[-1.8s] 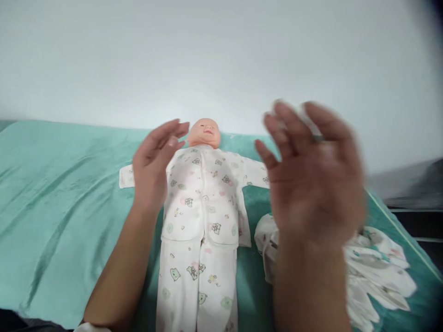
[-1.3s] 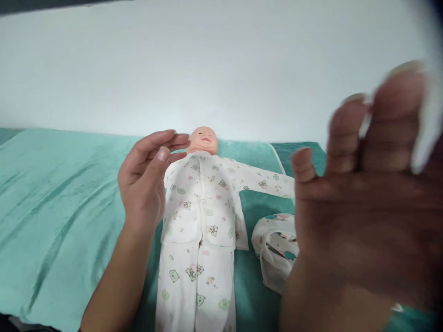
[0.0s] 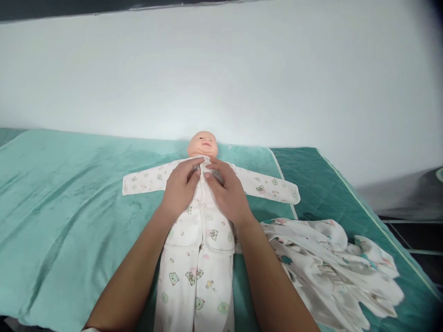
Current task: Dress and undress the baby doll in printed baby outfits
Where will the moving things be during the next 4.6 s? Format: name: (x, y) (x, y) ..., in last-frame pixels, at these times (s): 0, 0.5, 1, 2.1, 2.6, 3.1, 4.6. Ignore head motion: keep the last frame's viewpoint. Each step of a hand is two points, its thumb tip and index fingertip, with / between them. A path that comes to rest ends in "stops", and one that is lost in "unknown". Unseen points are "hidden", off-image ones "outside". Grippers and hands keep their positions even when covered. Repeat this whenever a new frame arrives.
white printed button-up baby top: (203, 201) (201, 211) (200, 208) (200, 210) stops
left hand: (197, 171)/(206, 161) (196, 187)/(203, 179) (198, 187)/(204, 180) (194, 190)/(211, 188) (200, 214)/(204, 204) (201, 209)/(203, 205) (206, 208)/(205, 210)
right hand: (207, 174)/(205, 169) (214, 194)/(205, 187) (207, 194)/(199, 187) (208, 195)/(209, 178) (205, 208)/(206, 208) (204, 206)/(209, 205) (210, 193)/(211, 201)

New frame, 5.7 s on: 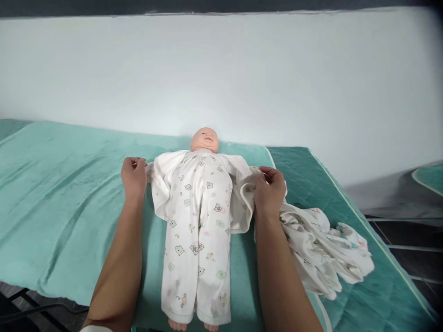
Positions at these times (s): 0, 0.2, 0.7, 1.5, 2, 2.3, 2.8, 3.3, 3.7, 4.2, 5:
baby doll with white cloth body: (201, 194) (201, 194) (201, 194) (201, 194) (201, 194) (201, 194) (200, 198) (205, 196) (215, 192) (207, 196) (202, 192)
white printed button-up baby top: (239, 189) (234, 184) (236, 200) (239, 199) (238, 201) (164, 201) (164, 197) (168, 191) (174, 191) (169, 198) (237, 197)
left hand: (145, 160)/(144, 163) (170, 161)/(171, 158) (176, 161)/(183, 152) (173, 169)/(185, 155) (169, 174)/(175, 160) (166, 175)/(175, 159) (162, 168)/(166, 162) (154, 172)/(159, 161) (153, 172)/(161, 163) (171, 172)/(170, 159) (163, 171)/(159, 161)
right hand: (255, 174)/(259, 168) (233, 173)/(238, 164) (234, 161)/(229, 159) (230, 174)/(221, 157) (234, 175)/(231, 165) (215, 162)/(207, 151) (169, 168)/(169, 168) (177, 165)/(174, 160) (188, 157)/(188, 152) (176, 167)/(175, 162) (238, 175)/(234, 163)

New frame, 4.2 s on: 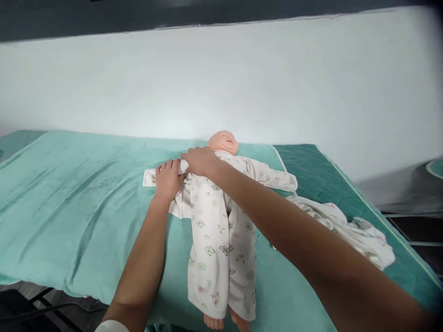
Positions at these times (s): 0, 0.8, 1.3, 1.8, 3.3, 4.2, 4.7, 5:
baby doll with white cloth body: (219, 196) (213, 192) (213, 192) (207, 179) (206, 191) (210, 187) stops
white printed button-up baby top: (182, 199) (251, 195) (256, 195) (259, 195) (258, 191) (257, 198) stops
white printed baby pants: (221, 243) (221, 243) (221, 243) (221, 243) (221, 243) (221, 243) (211, 229) (212, 235)
left hand: (182, 173)/(180, 162) (175, 173)/(170, 164) (238, 168)/(244, 168) (249, 170)/(248, 168) (232, 163)/(238, 163) (208, 161)/(210, 158) (203, 165)/(197, 161) (210, 172)/(203, 170)
right hand: (188, 168)/(186, 164) (248, 174)/(244, 163) (255, 171)/(254, 166) (258, 171)/(255, 167) (276, 168)/(277, 160) (233, 168)/(229, 162) (223, 173)/(221, 166) (215, 179)/(219, 166)

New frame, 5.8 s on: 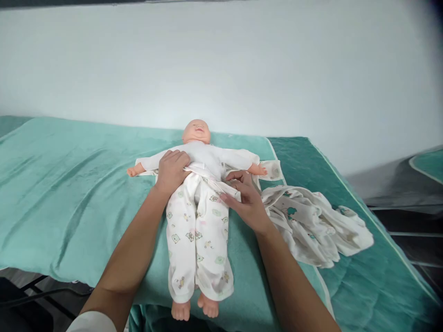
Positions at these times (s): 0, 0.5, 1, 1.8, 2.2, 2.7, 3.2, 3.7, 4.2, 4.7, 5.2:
white printed baby pants: (199, 231) (198, 230) (199, 242) (198, 219) (199, 227) (196, 233) (195, 241) (195, 261) outside hidden hidden
left hand: (191, 162)/(185, 169) (181, 167)/(184, 169) (179, 201)/(175, 202) (186, 171)/(180, 175) (183, 203)/(180, 208) (185, 207)/(180, 203) (184, 241)/(178, 241) (183, 297)/(169, 278) outside/(179, 329) unknown
right hand: (220, 194)/(225, 196) (215, 192)/(227, 201) (214, 198)/(223, 201) (212, 194)/(221, 192) (217, 193)/(222, 193) (211, 234)/(218, 237) (198, 273)/(211, 238) (206, 285)/(225, 265) outside unknown

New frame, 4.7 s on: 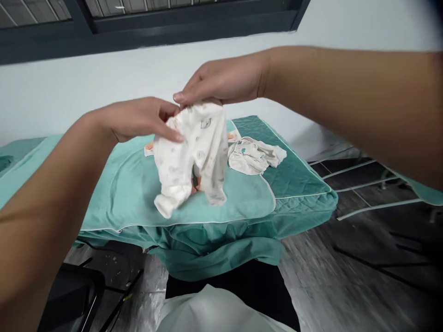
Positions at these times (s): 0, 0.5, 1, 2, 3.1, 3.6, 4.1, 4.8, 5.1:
baby doll with white cloth body: (197, 182) (197, 182) (197, 182) (197, 182) (190, 146) (179, 140) (122, 149) (118, 147) (118, 149)
white printed button-up baby top: (232, 136) (232, 136) (232, 136) (232, 136) (232, 136) (232, 136) (232, 136) (232, 136) (169, 138)
white printed baby pants: (192, 150) (188, 144) (177, 136) (175, 131) (164, 181) stops
left hand: (179, 129)/(179, 123) (168, 122)/(159, 123) (137, 74)/(136, 100) unknown
right hand: (175, 101)/(185, 117) (193, 83)/(193, 96) (201, 52)/(223, 106) (183, 84)/(185, 80) (187, 126)/(200, 120) (174, 119)/(184, 121) (126, 131)/(140, 126) (145, 128)/(152, 136) (178, 144)/(182, 143)

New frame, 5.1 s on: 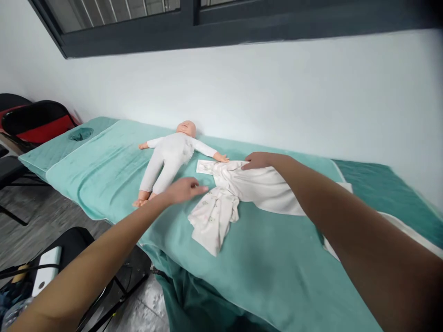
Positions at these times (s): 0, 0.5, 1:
white printed button-up baby top: (267, 187) (352, 226) (421, 212)
white printed baby pants: (214, 217) (270, 209) (350, 212)
left hand: (203, 188)/(197, 190) (267, 198)/(274, 197) (357, 177)/(374, 139)
right hand: (241, 168)/(246, 167) (304, 195)/(287, 194) (356, 209)/(330, 194)

